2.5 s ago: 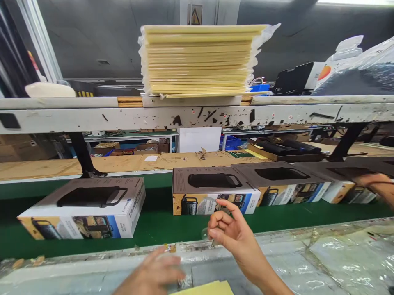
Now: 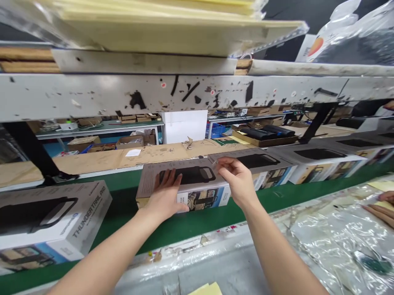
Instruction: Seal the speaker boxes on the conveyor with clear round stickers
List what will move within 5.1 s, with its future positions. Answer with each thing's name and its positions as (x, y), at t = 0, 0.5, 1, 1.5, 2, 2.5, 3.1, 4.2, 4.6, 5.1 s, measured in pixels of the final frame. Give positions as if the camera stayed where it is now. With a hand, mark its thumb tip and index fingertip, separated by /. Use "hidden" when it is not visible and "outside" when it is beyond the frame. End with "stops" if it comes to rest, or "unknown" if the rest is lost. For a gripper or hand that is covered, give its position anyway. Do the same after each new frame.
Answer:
printed speaker box: (183, 186) (164, 193) (160, 195) (156, 197) (154, 199) (146, 197) (138, 199) (129, 202) (131, 204) (133, 204)
clear round sticker: (215, 165) (225, 164) (212, 171) (198, 184) (195, 186) (209, 179) (187, 181) hidden hidden hidden
left hand: (183, 204)/(179, 175) (156, 210)/(158, 184) (146, 207)/(145, 195) (135, 219)/(140, 206) (137, 215)/(137, 205) (173, 176)/(187, 176) (176, 176)/(187, 182) (171, 178)/(180, 182) (178, 185)/(181, 179) (101, 187)/(102, 186)
right hand: (217, 165)/(217, 161) (228, 165)/(228, 162) (215, 170)/(216, 170) (201, 181)/(203, 182) (198, 184)/(200, 185) (211, 175)/(211, 167) (186, 177)/(191, 175) (186, 207)/(173, 182) (180, 219)/(175, 189) (180, 211)/(175, 197)

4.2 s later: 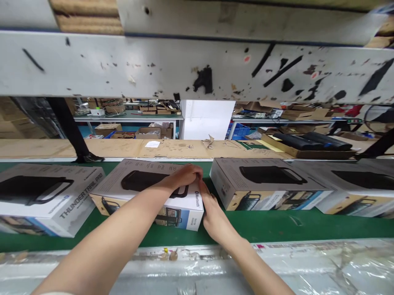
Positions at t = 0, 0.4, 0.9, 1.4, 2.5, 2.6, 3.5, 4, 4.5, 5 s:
printed speaker box: (149, 193) (150, 195) (156, 197) (142, 205) (125, 208) (124, 209) (115, 210) (112, 207) (100, 211) (89, 212)
left hand: (193, 176)/(202, 182) (200, 185)/(205, 180) (128, 174)/(127, 172) (112, 209)/(115, 202) (110, 215)/(109, 207) (109, 215)/(108, 209) (103, 214)/(102, 209) (99, 213)/(101, 206) (98, 221)/(93, 215) (92, 215)/(92, 210)
right hand: (208, 211)/(196, 181) (198, 221)/(196, 189) (199, 213)/(194, 197) (197, 220)/(189, 209) (128, 218)/(124, 209) (127, 219)/(124, 210) (116, 218)/(116, 213) (119, 213)/(113, 210) (116, 218)/(110, 219) (99, 213)/(102, 215)

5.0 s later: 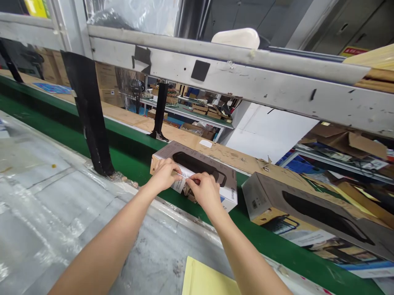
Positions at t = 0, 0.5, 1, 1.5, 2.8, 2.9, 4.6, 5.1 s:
left hand: (179, 178)/(181, 175) (177, 176)/(177, 173) (177, 170)/(180, 165) (177, 170)/(178, 166) outside outside outside outside
right hand: (189, 179)/(188, 181) (185, 179)/(187, 180) (193, 181)/(196, 174) (198, 180)/(202, 169) outside outside unknown

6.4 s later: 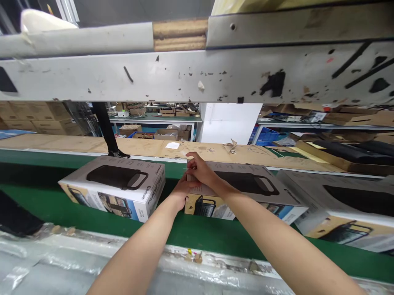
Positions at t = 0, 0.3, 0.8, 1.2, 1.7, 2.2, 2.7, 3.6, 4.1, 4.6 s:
printed speaker box: (243, 193) (241, 193) (237, 194) (226, 193) (203, 192) (193, 188) (191, 189) (183, 187) (184, 190) (167, 207)
clear round sticker: hidden hidden hidden hidden hidden (263, 185) (242, 185) hidden hidden hidden
left hand: (201, 184)/(198, 171) (199, 184)/(196, 173) (197, 183)/(195, 180) (195, 180)/(191, 172) (190, 185)/(192, 168) (227, 177)/(245, 181) (229, 178)/(238, 185) (225, 176)/(232, 185) (221, 173)/(230, 168) (122, 222)/(125, 209)
right hand: (189, 172)/(186, 158) (193, 170)/(186, 156) (172, 171)/(168, 163) (253, 177)/(262, 155) (255, 188)/(259, 171) (271, 187)/(270, 185) (235, 180)/(245, 179) unknown

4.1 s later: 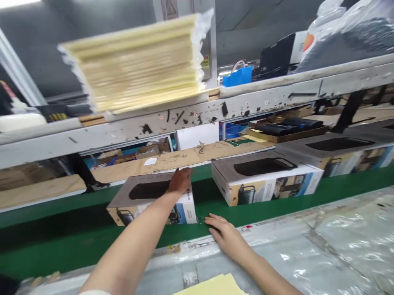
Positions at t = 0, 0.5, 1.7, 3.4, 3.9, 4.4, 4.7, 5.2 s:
printed speaker box: (154, 198) (135, 215) (135, 215) (135, 215) (130, 207) (129, 206) (129, 204) (122, 215)
left hand: (185, 175)/(191, 169) (104, 245)/(106, 234) outside outside (180, 197)/(174, 185) (163, 191)/(164, 187) (130, 207)/(127, 198) outside
right hand: (211, 228)/(201, 221) (213, 223)/(207, 221) outside unknown

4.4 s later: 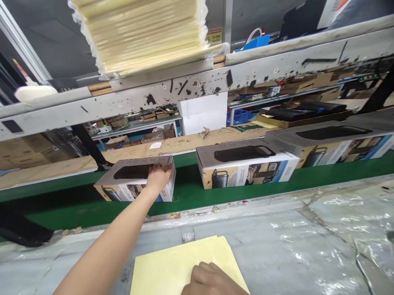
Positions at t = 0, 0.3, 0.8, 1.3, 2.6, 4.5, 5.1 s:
printed speaker box: (137, 179) (137, 178) (108, 192) stops
left hand: (168, 168)/(168, 166) (138, 179)/(134, 172) (165, 275)/(173, 258) (164, 276)/(172, 258) (167, 286)/(165, 241) (162, 276)/(161, 245) (165, 281)/(166, 243)

